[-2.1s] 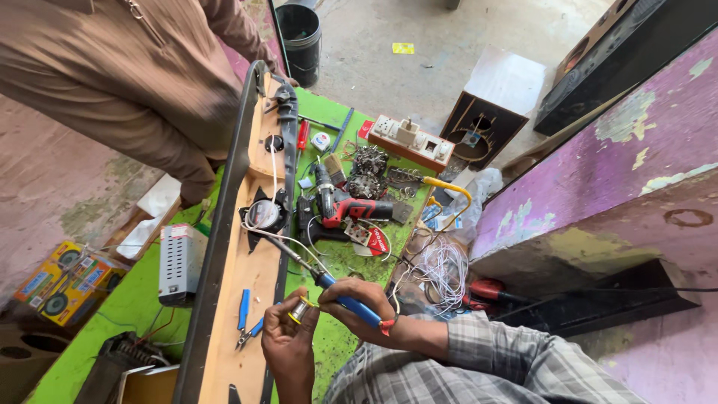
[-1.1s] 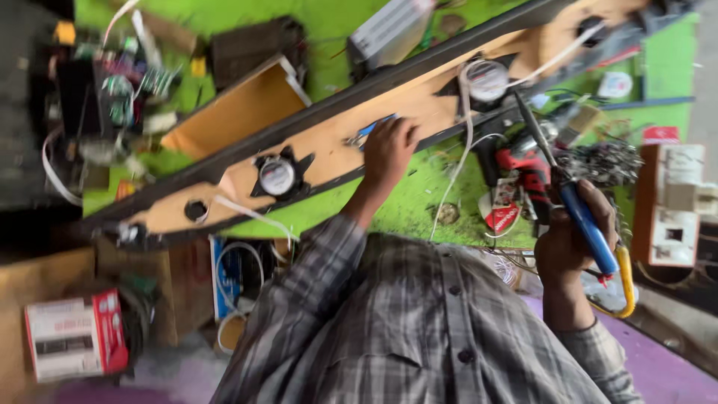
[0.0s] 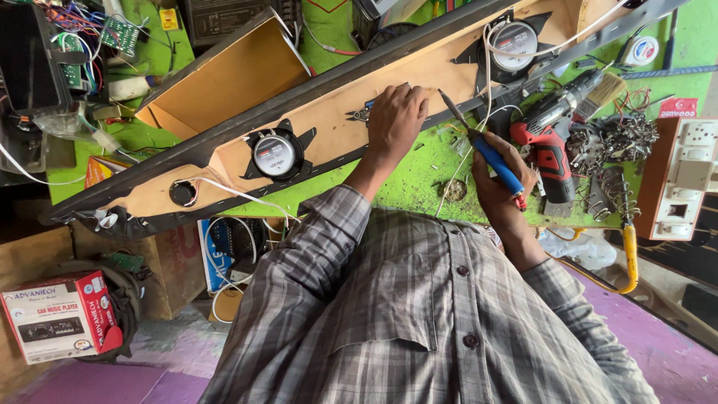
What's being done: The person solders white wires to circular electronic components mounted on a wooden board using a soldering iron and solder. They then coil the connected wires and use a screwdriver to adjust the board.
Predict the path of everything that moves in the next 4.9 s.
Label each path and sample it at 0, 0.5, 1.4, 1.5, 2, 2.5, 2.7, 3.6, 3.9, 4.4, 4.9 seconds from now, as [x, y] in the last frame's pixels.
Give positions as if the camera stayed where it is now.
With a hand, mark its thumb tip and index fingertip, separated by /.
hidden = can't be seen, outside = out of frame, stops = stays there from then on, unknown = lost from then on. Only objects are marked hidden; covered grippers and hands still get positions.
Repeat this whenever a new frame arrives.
blue-handled soldering iron: [479, 144] [528, 152] [629, 59] [620, 52] [615, 44] [614, 32] [619, 28] [633, 27] [631, 30] [709, 62] outside
left hand: [424, 99]/[418, 96] [419, 84]/[419, 74] [498, 76]/[482, 35] [495, 70]/[482, 34] [495, 71]/[490, 43] [494, 65]/[493, 52] [494, 61]/[496, 47] [505, 62]/[489, 59] [506, 63]/[491, 55] [504, 67]/[490, 64] [497, 63]/[493, 38]
right hand: [477, 152]/[489, 135] [526, 163]/[541, 145] [635, 56]/[635, 55] [627, 51]/[626, 48] [625, 42]/[624, 43] [615, 31]/[617, 29] [622, 29]/[619, 18] [629, 34]/[630, 11] [629, 35]/[632, 10] [708, 73]/outside [717, 152]/outside

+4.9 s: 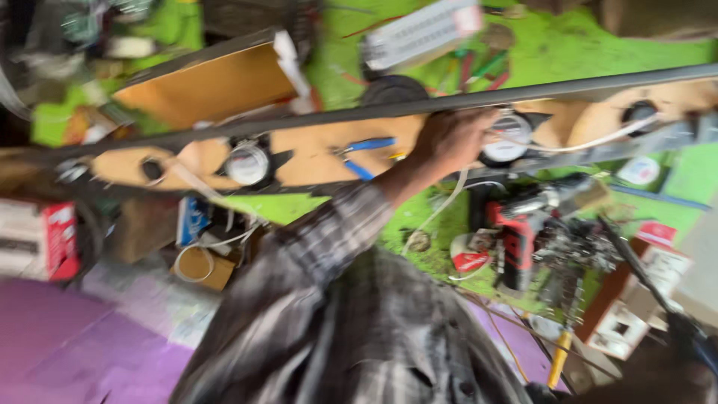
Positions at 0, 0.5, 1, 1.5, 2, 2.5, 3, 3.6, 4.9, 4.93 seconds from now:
blue-handled soldering iron: [673, 314] hidden hidden hidden [525, 249] [484, 207] [474, 209] [483, 208] stops
short white speaker wire: [208, 193] [208, 193] [208, 193] [222, 209] [180, 242] [149, 239] [143, 243] [128, 241] [152, 243] [151, 243]
left hand: [492, 139]/[495, 113] [511, 123]/[516, 98] [392, 257]/[398, 241] [276, 214]/[262, 205] [238, 249]/[235, 237] [155, 196]/[164, 187] [189, 205]/[193, 193] [164, 208]/[172, 204] [196, 205]/[201, 198] [196, 205]/[201, 198]
right hand: [649, 309]/[675, 302] [533, 267]/[548, 252] unknown

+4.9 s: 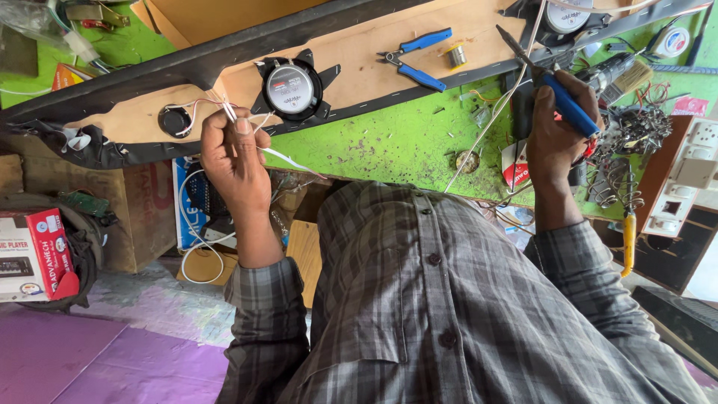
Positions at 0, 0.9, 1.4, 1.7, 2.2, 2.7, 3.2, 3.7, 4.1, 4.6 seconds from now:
blue-handled soldering iron: [545, 81] [547, 75] [518, 76] [495, 77] [379, 79] [340, 63] [323, 54] [301, 49] [301, 50] [390, 70]
short white speaker wire: [237, 117] [247, 111] [174, 112] [225, 72] [235, 75] [238, 75] stops
left hand: [242, 121]/[244, 116] [258, 112]/[262, 106] [193, 114]/[180, 108] [263, 93]/[251, 74] [277, 83]/[274, 68] [286, 82]/[278, 73] [289, 83]/[281, 74] stops
right hand: [547, 89]/[556, 75] [549, 91]/[559, 80] [528, 105]/[531, 93] [499, 111]/[507, 97] [378, 84]/[382, 63] [343, 67]/[339, 49] [329, 62]/[319, 43] [310, 72]/[289, 51] [313, 71]/[294, 48] [402, 80]/[389, 54]

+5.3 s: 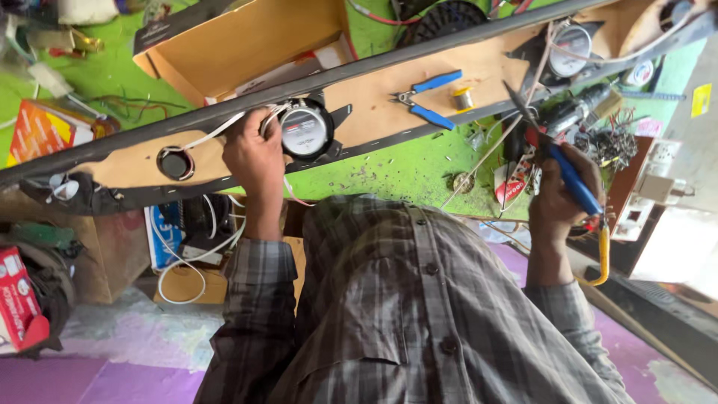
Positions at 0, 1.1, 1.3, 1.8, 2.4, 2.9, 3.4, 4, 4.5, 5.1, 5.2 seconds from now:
blue-handled soldering iron: [552, 149] [536, 141] [532, 140] [530, 137] [455, 154] [381, 130] [369, 128] [368, 131] [369, 128] [393, 130] [409, 135]
left hand: [273, 115]/[267, 113] [268, 111]/[261, 106] [268, 110]/[261, 106] [275, 111]/[266, 102] [293, 121]/[291, 98] [291, 128]/[290, 102] [294, 138]/[284, 97] [296, 137]/[289, 102] stops
right hand: [550, 160]/[566, 151] [531, 149]/[542, 134] [529, 150]/[540, 134] [528, 148]/[543, 132] [463, 160]/[475, 148] [389, 140]/[397, 122] [377, 137]/[377, 120] [378, 142]/[376, 124] [380, 139]/[380, 123] [399, 136]/[401, 120] [417, 141]/[422, 125]

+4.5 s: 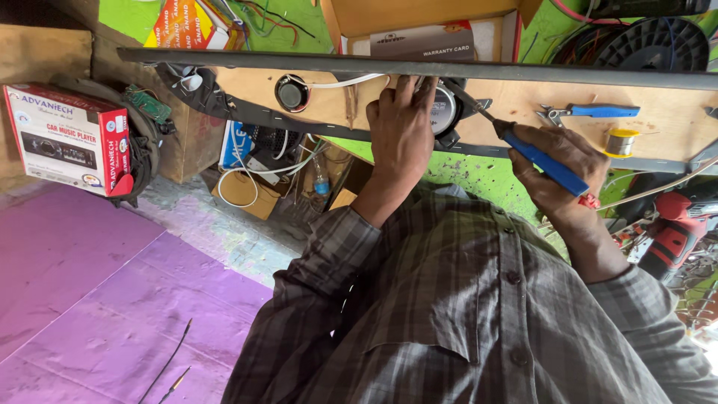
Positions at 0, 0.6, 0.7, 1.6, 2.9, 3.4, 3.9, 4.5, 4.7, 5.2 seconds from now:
blue-handled soldering iron: [512, 138] [546, 160] [565, 175] outside [666, 342] stops
short white speaker wire: [371, 76] [372, 71] [372, 71] [348, 52] [339, 39] [338, 44] [332, 63] [314, 78] [314, 79] [317, 70]
left hand: [417, 107]/[430, 70] [415, 106]/[428, 70] [416, 104]/[427, 71] [385, 83]/[407, 55] [383, 72]/[400, 46] [378, 78]/[397, 50] [374, 97]/[394, 64] [369, 103]/[384, 76] [374, 104]/[388, 77] [371, 98]/[386, 74]
right hand: [510, 149]/[521, 134] [536, 156]/[548, 141] [554, 171]/[572, 157] outside [643, 327]/[638, 320] [637, 206]/[641, 204] outside [701, 150]/outside [706, 147]/outside outside

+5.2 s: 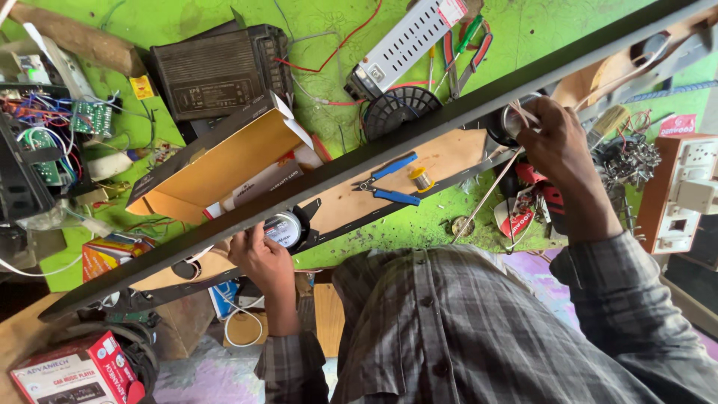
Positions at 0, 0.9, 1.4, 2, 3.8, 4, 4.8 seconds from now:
short white speaker wire: [206, 250] [213, 232] [212, 230] [207, 251] hidden hidden [258, 243]
long white speaker wire: [495, 184] [489, 167] [488, 164] [488, 164] [409, 115] [371, 184] [395, 142]
left hand: [262, 238]/[261, 217] [259, 213]/[262, 190] [261, 211]/[264, 188] [256, 222]/[251, 203] [349, 112]/[359, 127] [401, 209]/[414, 203] [392, 175]/[381, 172]
right hand: [521, 129]/[524, 112] [514, 67]/[528, 70] [506, 63]/[509, 63] [537, 71]/[561, 46] [459, 271]/[458, 262] [410, 270]/[416, 264] [458, 256]/[462, 246]

